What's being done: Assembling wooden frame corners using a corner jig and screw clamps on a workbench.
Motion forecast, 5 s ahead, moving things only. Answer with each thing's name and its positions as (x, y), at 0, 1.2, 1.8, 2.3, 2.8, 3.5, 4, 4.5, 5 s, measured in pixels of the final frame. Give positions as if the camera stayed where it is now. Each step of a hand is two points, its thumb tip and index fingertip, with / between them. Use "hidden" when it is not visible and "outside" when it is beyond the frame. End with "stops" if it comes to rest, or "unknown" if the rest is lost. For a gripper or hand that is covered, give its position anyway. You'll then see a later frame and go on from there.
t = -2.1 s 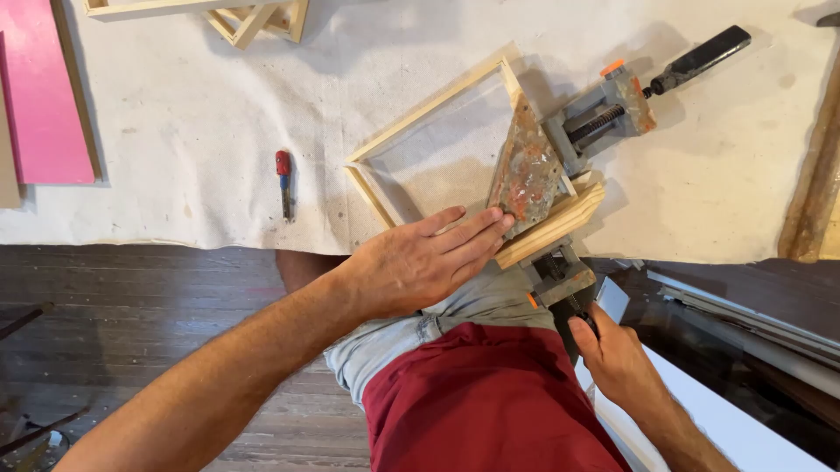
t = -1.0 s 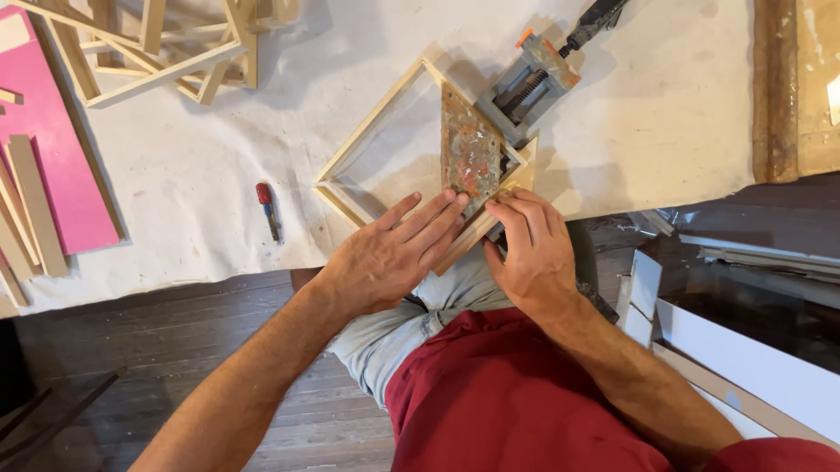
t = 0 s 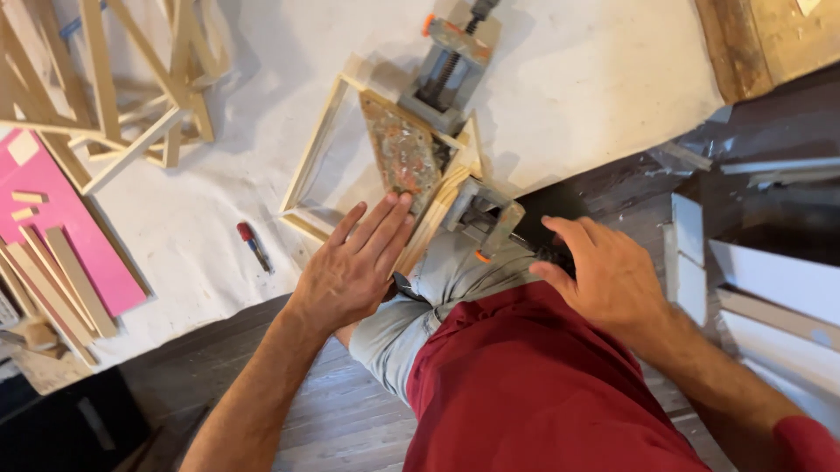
rectangular wooden frame: (371, 177) (381, 177) (381, 182) (377, 180) (373, 157) (353, 157) (364, 120) (392, 101) (402, 96)
gray corner clamp with two screw handles: (449, 151) (456, 151) (450, 154) (450, 151) (461, 150) (446, 153) (446, 164) (451, 169) (456, 173)
paint-stained triangular block: (402, 151) (402, 159) (398, 163) (399, 160) (412, 141) (407, 152) (409, 136) (420, 125) (427, 134)
mitered wooden spacer strip: (433, 216) (431, 219) (430, 222) (430, 225) (431, 208) (424, 206) (398, 196) (373, 175) (378, 180)
left hand: (389, 267)/(411, 218) (408, 268)/(418, 217) (402, 267)/(416, 220) (395, 277)/(416, 221) (353, 255)/(398, 205) (402, 254)/(389, 208) (337, 222)/(350, 177) (390, 276)/(408, 294) (413, 288)/(414, 287)
right hand: (537, 263)/(546, 222) (534, 267)/(539, 250) (515, 190)/(504, 164) (502, 179)/(482, 174) (498, 161)/(451, 129) (453, 146)/(393, 112) (604, 112)/(603, 74) (587, 175)/(605, 142) (590, 182)/(603, 150)

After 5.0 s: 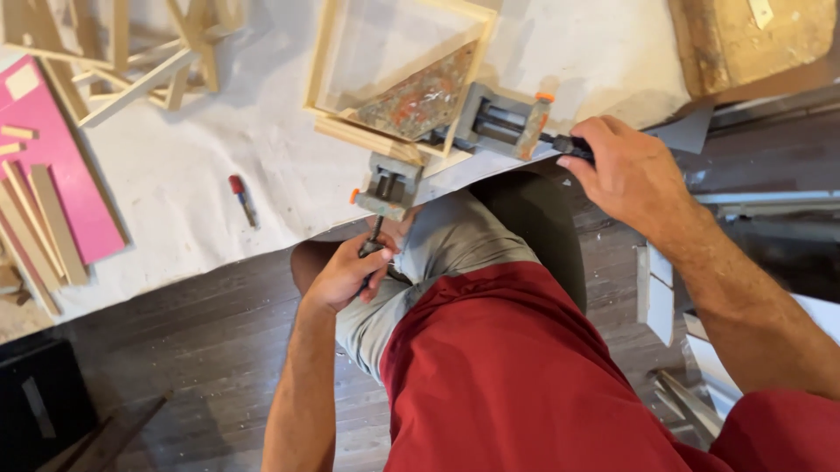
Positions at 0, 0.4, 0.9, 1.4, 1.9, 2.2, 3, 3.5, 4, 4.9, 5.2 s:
rectangular wooden frame: (400, 63) (393, 68) (418, 87) (388, 102) (341, 87) (344, 79) (310, 98) stops
gray corner clamp with two screw handles: (444, 142) (437, 149) (458, 185) (450, 177) (420, 126) (425, 119) (394, 132) stops
paint-stained triangular block: (420, 102) (412, 108) (437, 153) (421, 143) (381, 102) (385, 94) (352, 110) stops
mitered wooden spacer strip: (370, 142) (361, 147) (371, 175) (373, 189) (357, 163) (366, 155) (335, 171) stops
dark strip of V-nails: outside outside outside outside hidden hidden (452, 277) (445, 287) (439, 288) (449, 291) (450, 280)
left hand: (392, 249)/(394, 253) (388, 258)/(392, 246) (388, 263)/(388, 249) (406, 283)/(412, 279) (431, 253)/(427, 254) (441, 246)/(432, 242) (452, 276)/(449, 267) (448, 293)/(443, 280) (454, 291)/(446, 272) (465, 293)/(457, 274) (464, 282)/(455, 265)
right hand: (565, 161)/(578, 134) (560, 169)/(573, 144) (537, 204)/(568, 208) (542, 181)/(566, 160) outside (525, 79)/(524, 72) (475, 263)/(477, 254) (465, 284)/(480, 266) (469, 274)/(485, 260) (475, 283)/(501, 259) (480, 273)/(504, 253)

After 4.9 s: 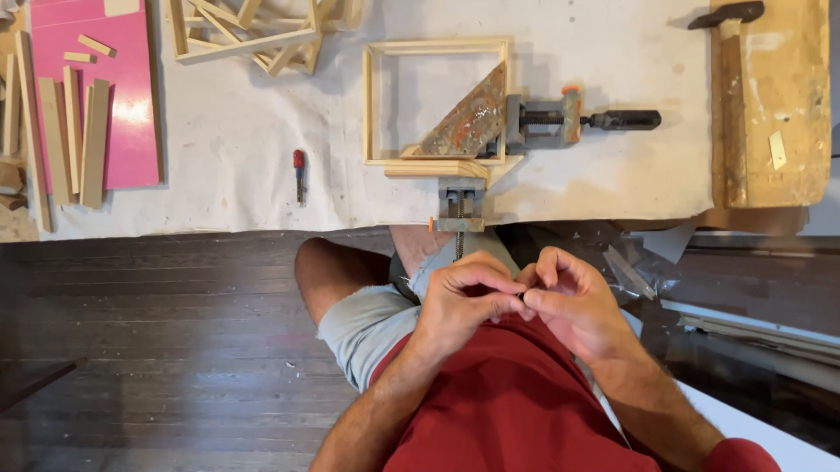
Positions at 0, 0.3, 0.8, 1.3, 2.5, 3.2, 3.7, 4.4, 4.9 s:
dark strip of V-nails: (522, 296) (523, 287) (522, 288) (520, 288) (543, 274) (643, 66) stops
tiny dark V-nail piece: hidden hidden hidden hidden (316, 140) (339, 92) stops
left hand: (525, 304)/(521, 286) (527, 295)/(521, 278) (527, 293)/(520, 280) (499, 282)/(509, 269) (322, 142)/(316, 150) (429, 251)/(425, 251) (513, 268)/(511, 267) (519, 244)/(518, 243) (476, 184)/(475, 185)
right hand: (523, 303)/(552, 287) (528, 295)/(553, 283) (528, 292)/(550, 281) (527, 293)/(549, 281) (544, 279)/(559, 273) (642, 161)/(652, 145) (518, 266)/(514, 271) (533, 239)/(525, 248) (525, 191)/(531, 184)

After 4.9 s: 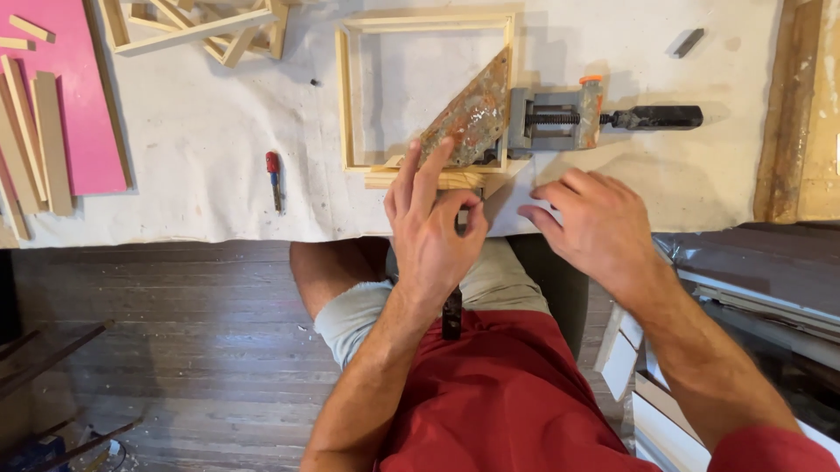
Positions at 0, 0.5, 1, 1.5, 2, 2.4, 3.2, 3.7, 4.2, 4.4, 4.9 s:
wooden-handled hammer: (791, 102) (791, 102) (791, 102) (791, 102) (836, 87) (606, 208) (561, 232) (609, 227) (578, 234) (563, 240) (561, 236)
left hand: (474, 205)/(471, 209) (493, 171)/(492, 177) (493, 165)/(495, 171) (486, 168)/(492, 178) (488, 166)/(491, 183) (489, 167)/(491, 181) (494, 173)/(497, 175) (493, 170)/(476, 146) (489, 159)/(457, 91) stops
right hand: (532, 205)/(540, 197) (552, 218)/(559, 209) (553, 214)/(563, 211) (701, 162)/(734, 136) (812, 130)/(813, 119) (622, 309)/(643, 252) (596, 320)/(592, 266) (621, 325)/(646, 274) (605, 323)/(613, 274) (599, 323)/(596, 272) (597, 319)/(594, 268)

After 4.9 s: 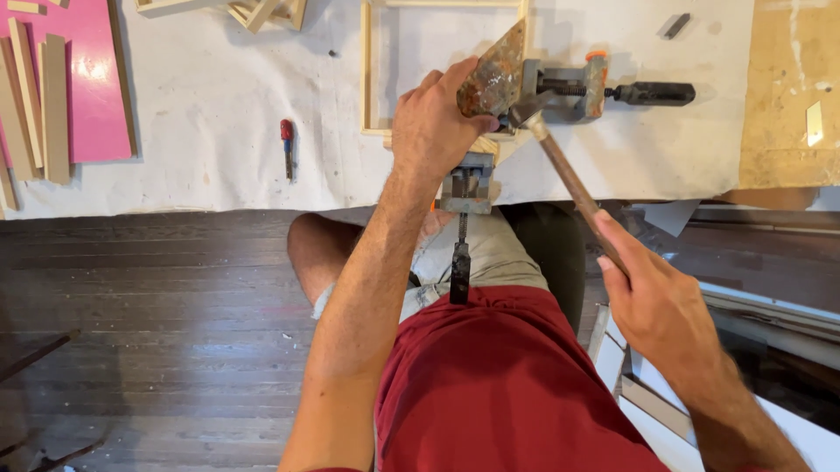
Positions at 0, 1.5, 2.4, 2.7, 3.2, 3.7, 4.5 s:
rectangular wooden frame: (444, 67) (444, 67) (444, 66) (473, 71) (459, 77) stops
gray corner clamp with two screw handles: (509, 126) (509, 126) (504, 130) (508, 150) (494, 158) stops
paint-stained triangular block: (492, 81) (492, 81) (479, 95) (495, 111) (480, 119) (486, 117) (486, 115)
mitered wooden spacer strip: (483, 146) (483, 146) (439, 145) (434, 142) (429, 154) stops
wooden-handled hammer: (572, 181) (765, 97) (739, 116) stops
left hand: (498, 125)/(470, 60) (455, 208)/(435, 220) (476, 270)/(461, 260) (433, 266)/(425, 259) (434, 275)/(426, 267) stops
right hand: (604, 268)/(601, 217) (736, 176)/(778, 131) (559, 162)/(556, 149) (640, 187)/(653, 166) (502, 150)/(501, 103) (529, 204)/(520, 167) (522, 190)/(507, 167)

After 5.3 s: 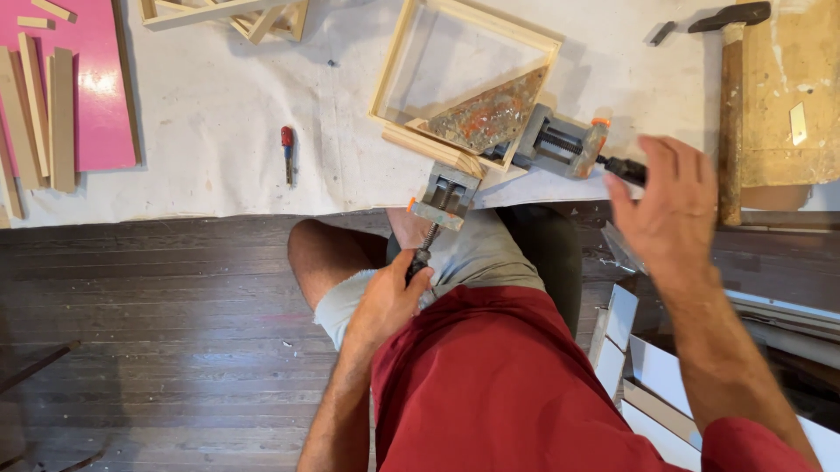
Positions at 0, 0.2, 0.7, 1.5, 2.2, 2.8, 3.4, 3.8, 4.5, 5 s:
rectangular wooden frame: (465, 79) (492, 85) (494, 92) (488, 95) (487, 72) (487, 72) (487, 72) (488, 65) (587, 151) (561, 250)
gray corner clamp with two screw handles: (499, 157) (503, 169) (493, 182) (503, 177) (504, 155) (501, 151) (505, 144) stops
paint-stained triangular block: (490, 117) (503, 127) (493, 139) (498, 134) (500, 110) (500, 110) (724, 49) (675, 121) stops
mitered wooden spacer strip: (433, 151) (438, 140) (430, 152) (439, 158) (432, 130) stops
left hand: (428, 269)/(427, 265) (400, 252)/(392, 231) (396, 255)/(384, 244) (417, 290)/(390, 247) (370, 234)/(364, 226) (477, 193)/(444, 140) (479, 186)/(450, 140) (483, 138)/(461, 129) (488, 150)/(504, 127) (491, 249)/(509, 225)
right hand: (605, 174)/(643, 141) (607, 236)/(624, 207) (574, 240)/(592, 245) (665, 205)/(633, 225) (602, 210)/(665, 159) (533, 165)/(570, 95) (656, 83)/(807, 42) (657, 143)/(736, 99) (730, 206)/outside (520, 220)/(587, 107)

